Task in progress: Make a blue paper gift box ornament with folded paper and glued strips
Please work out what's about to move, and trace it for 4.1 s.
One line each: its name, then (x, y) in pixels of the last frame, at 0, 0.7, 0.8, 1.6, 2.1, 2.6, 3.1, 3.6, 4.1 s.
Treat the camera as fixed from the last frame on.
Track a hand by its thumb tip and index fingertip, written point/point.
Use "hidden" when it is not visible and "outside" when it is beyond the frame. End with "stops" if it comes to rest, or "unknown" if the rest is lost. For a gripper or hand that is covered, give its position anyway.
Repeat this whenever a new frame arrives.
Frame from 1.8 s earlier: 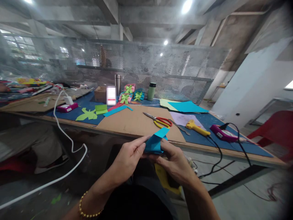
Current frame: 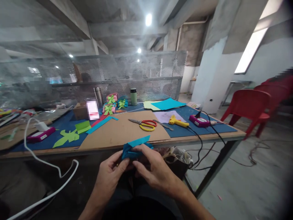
folded blue paper box: (136, 149) (131, 152) (131, 154) (120, 156) (123, 156) (134, 153) (134, 159) stops
left hand: (131, 158)/(132, 149) (124, 155)/(126, 152) (125, 157)/(127, 153) (115, 153)/(117, 151) (115, 152)/(121, 148) (121, 150)/(128, 146) (129, 160)/(127, 156) (138, 166)/(136, 179) (140, 169)/(133, 189)
right hand: (135, 164)/(129, 153) (148, 144)/(144, 135) (143, 148)/(140, 137) (144, 155)/(140, 155) (129, 187)/(129, 146) (126, 162)/(125, 153) (132, 161)/(129, 141) (131, 163)/(129, 140) (129, 169)/(128, 145)

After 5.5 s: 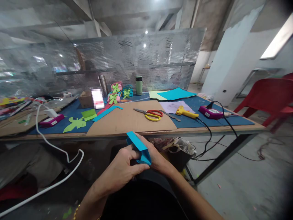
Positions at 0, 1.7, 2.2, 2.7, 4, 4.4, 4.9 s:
folded blue paper box: (139, 149) (135, 135) (133, 132) (128, 122) (128, 119) (126, 119) (124, 112)
left hand: (150, 166)/(150, 170) (142, 142)/(139, 145) (140, 139)/(137, 144) (137, 130)/(135, 133) unknown

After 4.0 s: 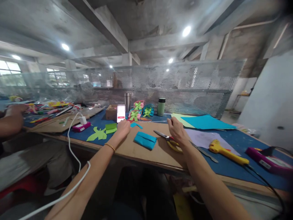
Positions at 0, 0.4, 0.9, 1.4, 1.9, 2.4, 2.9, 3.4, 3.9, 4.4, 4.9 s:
folded blue paper box: (145, 141) (143, 140) (143, 132) stops
long blue paper strip: hidden (127, 127) (123, 125) (127, 118) (141, 126) (157, 149) (155, 149) (153, 148) stops
red and yellow scissors: (170, 141) (170, 141) (170, 141) (169, 139) (169, 133) stops
right hand: (167, 119)/(168, 124) (156, 138)/(159, 139) (149, 135)/(149, 130) (169, 140)/(172, 139) (173, 130)/(169, 128) (167, 154)/(165, 151) (165, 151)/(165, 156) (164, 148)/(164, 151) stops

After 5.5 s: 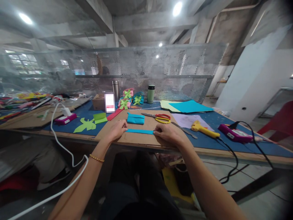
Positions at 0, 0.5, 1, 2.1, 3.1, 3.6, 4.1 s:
left hand: (126, 128)/(127, 128) (133, 134)/(137, 134) (149, 143)/(147, 132) (149, 148)/(148, 133) (135, 145)/(129, 132) (142, 148)/(142, 133) (139, 144)/(137, 133)
right hand: (155, 132)/(156, 133) (155, 132)/(157, 134) (156, 132)/(156, 133) (156, 143)/(156, 137) (139, 145)/(141, 133) stops

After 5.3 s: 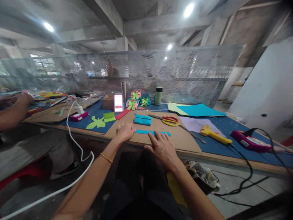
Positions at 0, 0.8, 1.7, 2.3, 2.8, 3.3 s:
left hand: (135, 129)/(132, 131) (134, 130)/(131, 132) (145, 141)/(143, 133) (146, 142)/(133, 131) (153, 146)/(146, 134) (155, 149)/(150, 134)
right hand: (145, 145)/(149, 133) (146, 145)/(150, 133) (148, 145)/(151, 134) (148, 145)/(151, 134) (148, 146)/(151, 135) (165, 147)/(170, 137)

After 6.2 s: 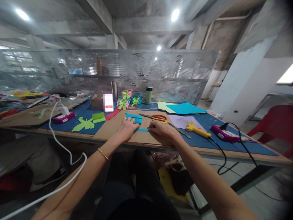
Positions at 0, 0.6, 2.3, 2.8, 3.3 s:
long blue paper strip: (141, 130) (143, 131) (144, 129) (139, 140) (140, 146)
left hand: (136, 127)/(138, 128) (134, 132)/(142, 131) (143, 131)/(141, 132) (147, 137)/(145, 142) (150, 141)/(150, 146)
right hand: (149, 129)/(151, 129) (152, 128)/(153, 129) (156, 127)/(155, 130) (160, 120)/(156, 129) (150, 129)/(154, 136)

